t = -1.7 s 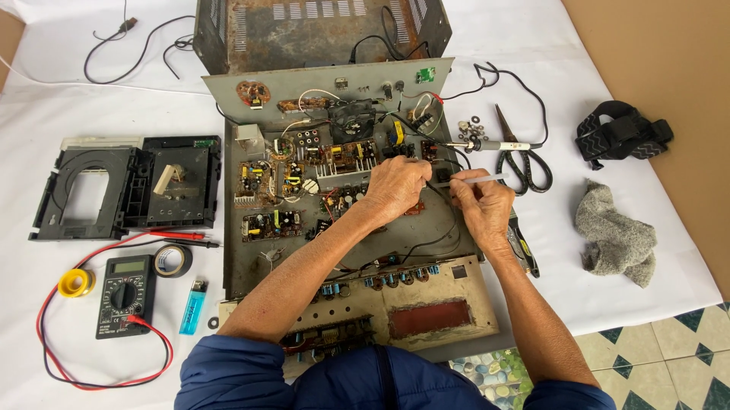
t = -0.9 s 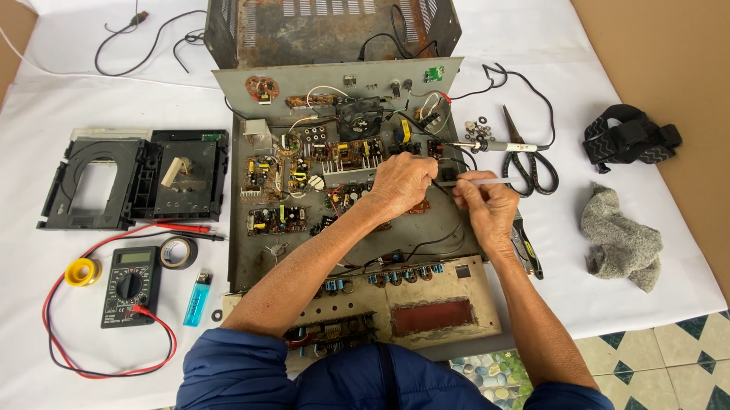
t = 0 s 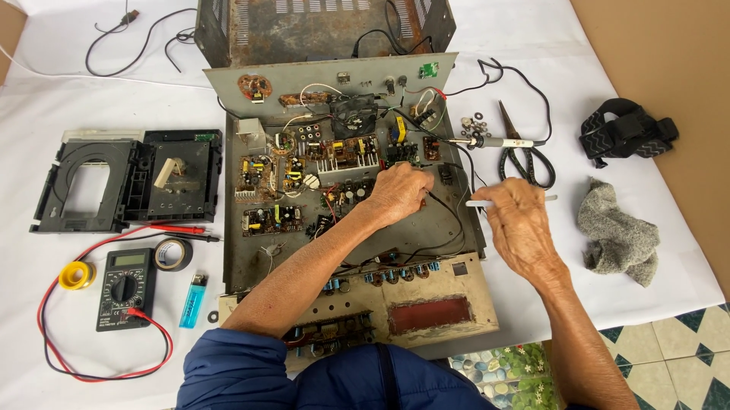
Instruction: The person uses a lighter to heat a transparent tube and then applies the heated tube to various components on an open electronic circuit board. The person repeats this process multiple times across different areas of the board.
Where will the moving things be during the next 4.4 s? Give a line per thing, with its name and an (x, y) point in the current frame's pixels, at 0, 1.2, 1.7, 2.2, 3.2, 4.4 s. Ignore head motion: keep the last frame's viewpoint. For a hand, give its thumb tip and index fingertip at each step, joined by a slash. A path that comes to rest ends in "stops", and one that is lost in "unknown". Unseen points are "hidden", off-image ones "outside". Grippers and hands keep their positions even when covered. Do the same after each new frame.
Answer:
translucent tube (hot glue stick): (511, 200) (471, 188) (449, 188) (447, 195) (444, 188) (443, 187)
left hand: (426, 193)/(422, 192) (399, 216)/(396, 211) (389, 204)/(399, 195) (388, 194)/(401, 175) (390, 199)/(394, 182) (390, 200)/(390, 188)
right hand: (493, 204)/(475, 197) (446, 181)/(442, 178) (428, 190)/(422, 187) (425, 199)/(420, 192) (427, 190)/(420, 186) (426, 186)/(423, 191)

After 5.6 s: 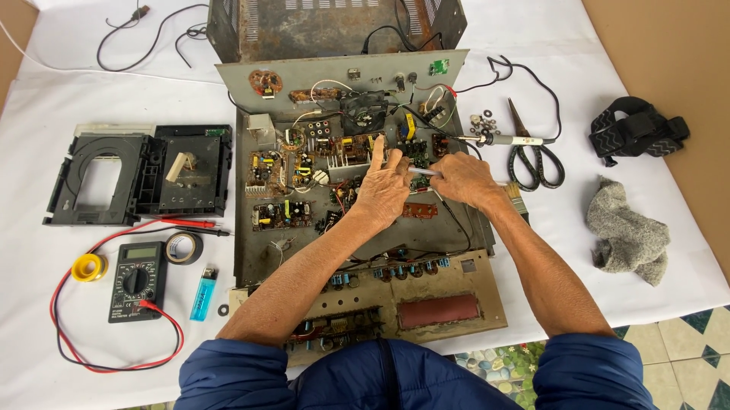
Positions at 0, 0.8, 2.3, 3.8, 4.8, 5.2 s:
translucent tube (hot glue stick): (454, 178) (456, 178) (458, 190) (516, 143) (314, 51) (511, 118)
left hand: (396, 193)/(400, 181) (397, 185)/(406, 170) (392, 193)/(394, 179) (311, 229)/(320, 214) (299, 211)/(307, 202) (290, 219)/(298, 210)
right hand: (436, 181)/(432, 185) (442, 180)/(435, 189) (442, 192)/(434, 192) (491, 127)/(485, 122) (282, 47)/(286, 56) (476, 104)/(488, 124)

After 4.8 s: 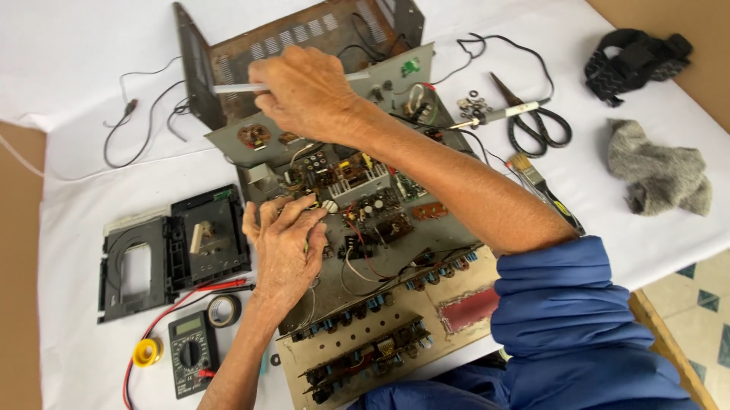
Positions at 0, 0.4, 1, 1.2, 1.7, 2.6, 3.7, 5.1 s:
translucent tube (hot glue stick): (291, 82) (487, 81) (509, 107) (505, 106) (517, 100) (506, 144) (528, 163) (449, 175)
left hand: (319, 224)/(324, 215) (313, 234)/(318, 223) (322, 252)/(325, 237) (324, 256)/(324, 240) (319, 258)/(320, 240) (333, 261)/(338, 246) (343, 271)/(348, 253) (348, 268)/(350, 253)
right hand: (263, 88)/(268, 94) (451, 80)/(467, 94) (480, 122)/(475, 104) (481, 115)/(472, 102) (480, 101)/(480, 77) (487, 146)/(504, 144) (572, 127)/(522, 140) (427, 204)/(424, 198)

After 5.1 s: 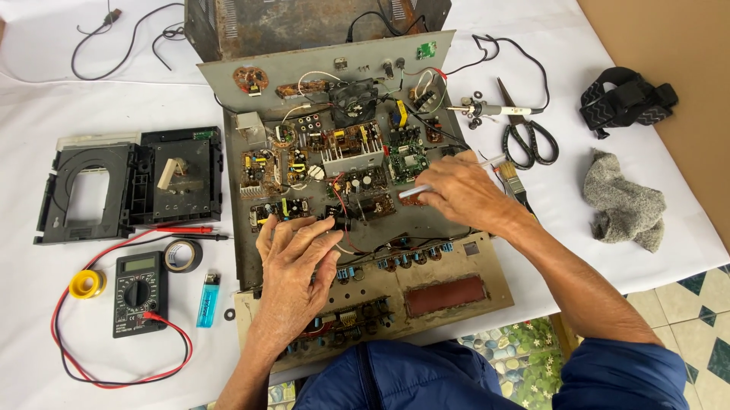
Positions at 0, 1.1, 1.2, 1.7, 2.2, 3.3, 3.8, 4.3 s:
translucent tube (hot glue stick): (452, 175) (438, 172) (439, 172) (455, 169) (406, 194) (391, 186) (386, 192) (385, 194)
left hand: (336, 250)/(341, 235) (330, 251)/(335, 237) (328, 252)/(334, 237) (330, 244)/(338, 234) (311, 242)/(320, 228) (315, 222)/(320, 208) (309, 239)/(318, 224) (313, 232)/(316, 225)
right hand: (423, 200)/(422, 193) (416, 202)/(422, 188) (417, 201)/(421, 186) (437, 172)/(426, 168) (380, 203)/(370, 202) (356, 214)/(358, 207) stops

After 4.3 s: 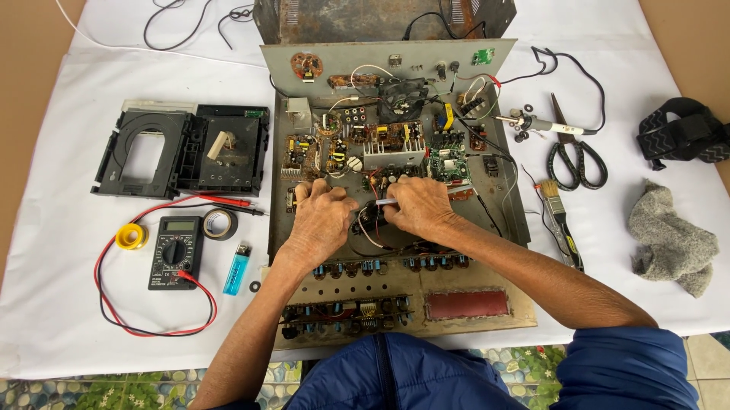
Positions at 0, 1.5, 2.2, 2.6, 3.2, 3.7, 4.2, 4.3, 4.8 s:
translucent tube (hot glue stick): (423, 195) (419, 194) (428, 187) (411, 173) (372, 141) (368, 142) (403, 122) (414, 125) (429, 139)
left hand: (347, 221)/(351, 214) (360, 231)/(349, 214) (323, 210)/(324, 188) (318, 203)/(322, 190) (317, 202)/(320, 196) (317, 204)/(319, 196) (319, 203)/(322, 193) stops
right hand: (388, 208)/(398, 206) (391, 210)/(387, 207) (395, 197)/(385, 195) (381, 179)/(370, 177) (355, 166)/(345, 160) (350, 166)/(351, 167) (357, 126)/(356, 131) (365, 130)/(367, 136) (396, 160)/(400, 155)

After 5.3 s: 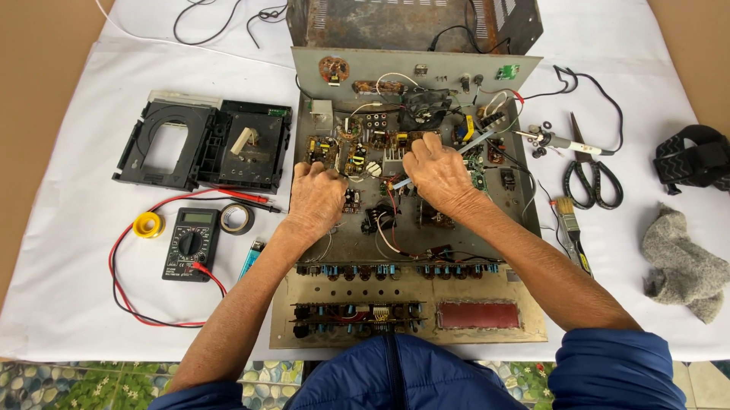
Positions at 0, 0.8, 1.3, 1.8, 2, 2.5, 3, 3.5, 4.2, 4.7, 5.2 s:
left hand: (338, 198)/(339, 191) (358, 185)/(358, 177) (359, 187)/(361, 183) (355, 194)/(355, 193) (357, 194)/(357, 193) (371, 202)/(380, 182) (377, 194)/(370, 194) (340, 219)/(345, 212) (334, 229)/(334, 232) (307, 244)/(312, 249) (265, 236)/(276, 223)

